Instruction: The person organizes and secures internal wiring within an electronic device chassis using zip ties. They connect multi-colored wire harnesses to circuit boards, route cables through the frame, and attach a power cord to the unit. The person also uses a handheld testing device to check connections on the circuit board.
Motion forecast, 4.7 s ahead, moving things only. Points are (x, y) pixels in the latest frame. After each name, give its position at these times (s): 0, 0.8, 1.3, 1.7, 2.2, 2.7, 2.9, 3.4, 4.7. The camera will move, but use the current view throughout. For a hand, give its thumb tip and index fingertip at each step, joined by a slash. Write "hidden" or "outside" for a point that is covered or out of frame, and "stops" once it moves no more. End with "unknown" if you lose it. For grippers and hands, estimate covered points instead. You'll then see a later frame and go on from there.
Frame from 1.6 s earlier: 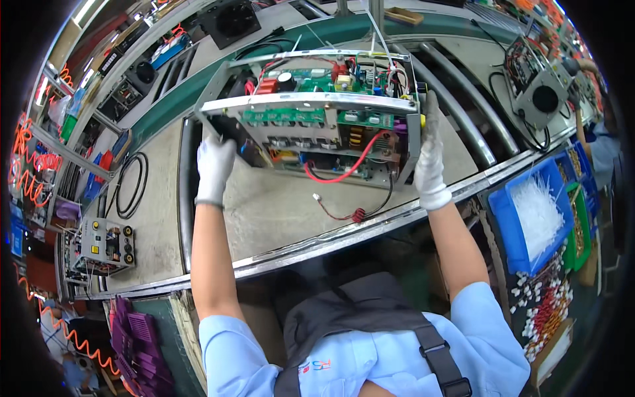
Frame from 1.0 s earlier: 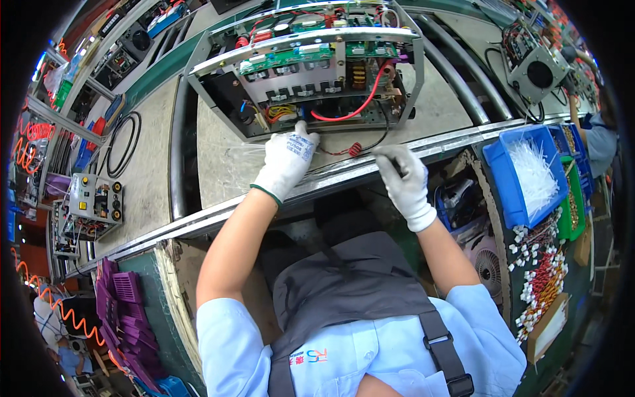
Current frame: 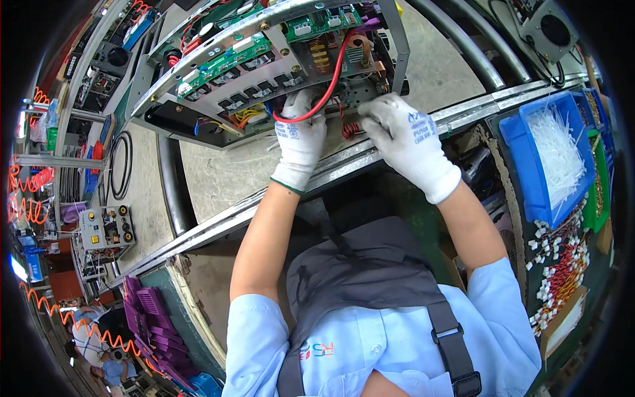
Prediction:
yellow-red twisted wire harness: hidden hidden (589, 238) (589, 238) (589, 238) (590, 244) (601, 249) (590, 252) hidden
green-red twisted wire harness: hidden hidden hidden hidden hidden (593, 209) (594, 212) (606, 261) (308, 219)
bunch of white zip ties: (273, 142) hidden hidden (548, 276) hidden hidden hidden hidden (192, 236)
left hand: (321, 103)/(317, 92) (318, 123)/(314, 99) (474, 204)/(475, 177) (595, 217)/(590, 213) (571, 241)/(571, 223) (594, 212)/(583, 208) (593, 210)/(586, 209) (584, 287)/(581, 278) (275, 239)/(269, 221)
right hand: (366, 120)/(368, 110) (336, 107)/(340, 104) (417, 229)/(401, 226) (529, 292)/(520, 290) (579, 301)/(579, 297) (584, 275)/(581, 277) (601, 282)/(599, 283) unknown

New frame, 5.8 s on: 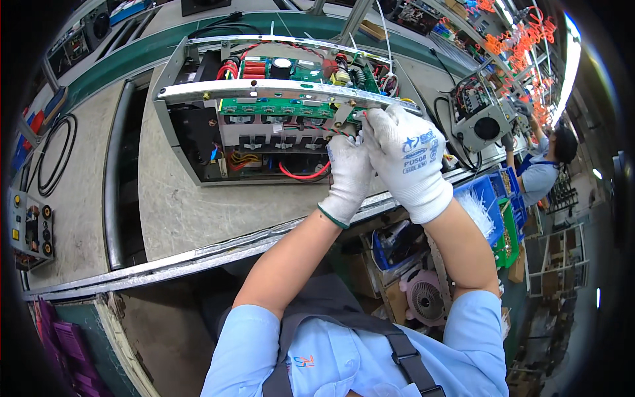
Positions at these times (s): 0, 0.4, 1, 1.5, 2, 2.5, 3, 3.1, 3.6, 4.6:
yellow-red twisted wire harness: hidden hidden (392, 156) (370, 186) (373, 143) (374, 139) (359, 144) stops
green-red twisted wire harness: (310, 127) (308, 130) (271, 156) (295, 214) (255, 207) (256, 202) (274, 207) (290, 218) (344, 245) (367, 122)
bunch of white zip ties: hidden hidden (294, 199) (308, 247) (274, 228) (272, 230) (282, 239) (292, 254) (317, 264) hidden
left hand: (374, 128)/(371, 128) (376, 130)/(376, 132) (332, 179)/(331, 178) (332, 245)/(326, 244) (294, 209)/(295, 210) (292, 211)/(297, 211) (301, 226)/(304, 226) (309, 240)/(309, 237) (339, 249)/(331, 230) (384, 138)/(376, 131)
right hand: (369, 127)/(371, 120) (371, 138)/(369, 119) (385, 171)/(366, 158) (331, 238)/(324, 233) (330, 172)/(334, 169) (329, 170)/(336, 171) (330, 182)/(336, 173) (333, 203)/(331, 187) (353, 244)/(340, 239) (377, 128)/(384, 122)

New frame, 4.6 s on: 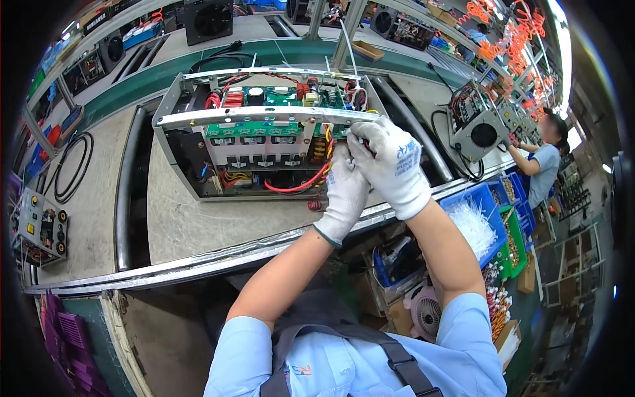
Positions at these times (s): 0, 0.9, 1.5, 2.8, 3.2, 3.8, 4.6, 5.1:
green-red twisted wire harness: (347, 137) (349, 136) (365, 202) (372, 148) (385, 148) (375, 151) (354, 154) hidden
bunch of white zip ties: hidden hidden hidden (306, 258) (299, 227) (296, 234) (308, 234) (317, 148)
long white zip tie: hidden hidden hidden hidden hidden hidden (343, 220) (335, 137)
left hand: (367, 151)/(360, 145) (366, 164)/(356, 145) (359, 155)/(354, 147) (317, 203)/(325, 213) (315, 214)/(323, 220) (313, 224)/(321, 214) (323, 228)/(320, 204) (340, 144)/(335, 145)
right hand: (354, 141)/(358, 134) (355, 147)/(355, 137) (353, 154)/(354, 135) (330, 178)/(327, 176) (341, 162)/(344, 160) (339, 184)/(341, 179) (365, 221)/(359, 207) (337, 154)/(330, 165)

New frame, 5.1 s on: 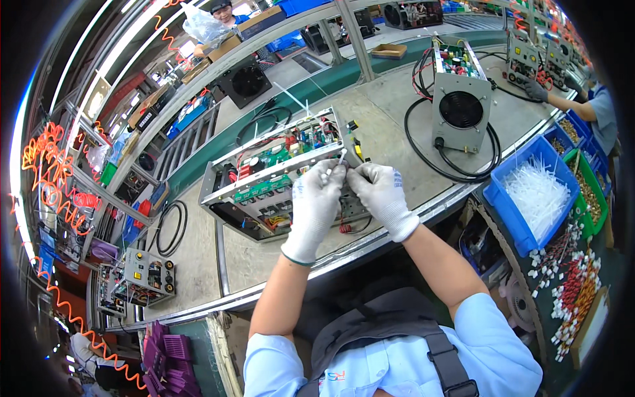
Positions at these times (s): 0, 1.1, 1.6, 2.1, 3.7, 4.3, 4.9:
bunch of white zip ties: (325, 176) (316, 176) (310, 186) (319, 191) (320, 254) (237, 267) (248, 240)
long white zip tie: (342, 159) (344, 208) (329, 165) (325, 159) (321, 188) stops
left hand: (341, 166)/(342, 167) (332, 160)/(341, 162) (325, 166)/(327, 158) (332, 172)/(335, 170) (327, 249)/(326, 238) (300, 249)/(296, 229) (290, 213)/(292, 205)
right hand: (347, 173)/(349, 183) (325, 144)/(327, 140) (334, 159)/(324, 151) (330, 148)/(326, 143) (348, 237)/(339, 227) (365, 236)/(356, 225) (322, 197)/(319, 192)

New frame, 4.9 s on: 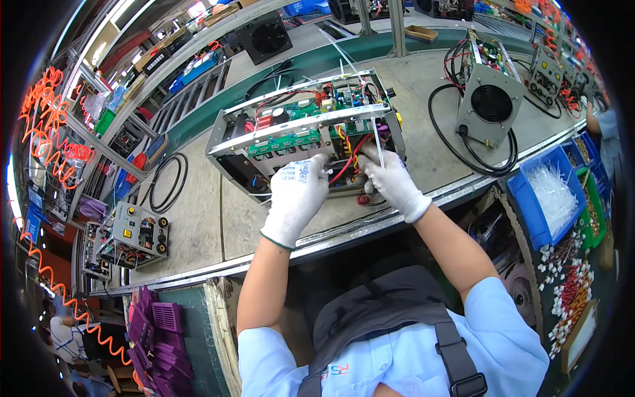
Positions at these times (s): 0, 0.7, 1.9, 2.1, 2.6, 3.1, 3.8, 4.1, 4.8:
thick red cable: (346, 167) (364, 147) (359, 148) (362, 149) (356, 147) (319, 188) (339, 185) (339, 182) (357, 176)
bunch of white zip ties: (266, 198) (329, 173) (337, 187) (348, 195) (289, 184) (313, 194) (275, 199) (325, 198) (325, 196)
long white zip tie: hidden (358, 177) (351, 170) (364, 173) (360, 197) (366, 186) (374, 170) stops
left hand: (320, 171)/(322, 163) (350, 170)/(355, 165) (345, 176)/(338, 167) (347, 188)/(342, 174) (349, 199)/(367, 173) (364, 196)/(373, 186) (324, 193)/(327, 183) (329, 189)/(328, 181) (324, 184)/(319, 183)
right hand: (357, 159)/(351, 154) (380, 161)/(370, 153) (376, 193)/(367, 182) (357, 181)/(355, 172) (350, 169)/(355, 165) (341, 154)/(345, 156) (349, 172)/(349, 169) (352, 181)/(352, 169) (348, 185)/(350, 177)

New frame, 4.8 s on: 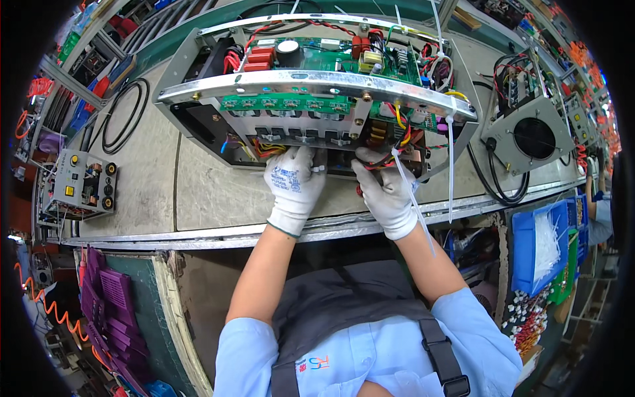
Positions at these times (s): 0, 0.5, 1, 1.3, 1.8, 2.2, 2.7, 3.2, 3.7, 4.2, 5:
red-black lead with coil and white plug: (360, 190) (360, 190) (360, 190) (360, 190) (360, 190) (360, 190) (377, 181) hidden hidden hidden hidden
thick red cable: (377, 165) (372, 177) stops
bunch of white zip ties: (317, 169) (321, 226) (391, 269) (551, 273) hidden hidden hidden hidden hidden hidden hidden
thin white zip tie: hidden hidden hidden hidden hidden hidden (396, 224) (410, 202) (429, 169) (414, 157) (412, 151)
left hand: (320, 152)/(314, 150) (334, 208)/(334, 179) (396, 251)/(394, 204) (448, 255)/(455, 229) (442, 249)/(445, 233) (393, 254)/(392, 240) (333, 176)/(333, 158) (359, 151)/(359, 159) (353, 150)/(357, 155) (357, 154)/(360, 160) (356, 153)/(357, 152)
right hand: (355, 167)/(360, 156) (362, 247)/(364, 211) (399, 279)/(393, 279) (552, 277)/(549, 278) (539, 340)/(539, 343) (550, 308)/(551, 301) (392, 196)/(389, 192) (373, 179)/(373, 172) (442, 177)/(440, 160) (413, 163)/(414, 152) (403, 155)/(400, 146)

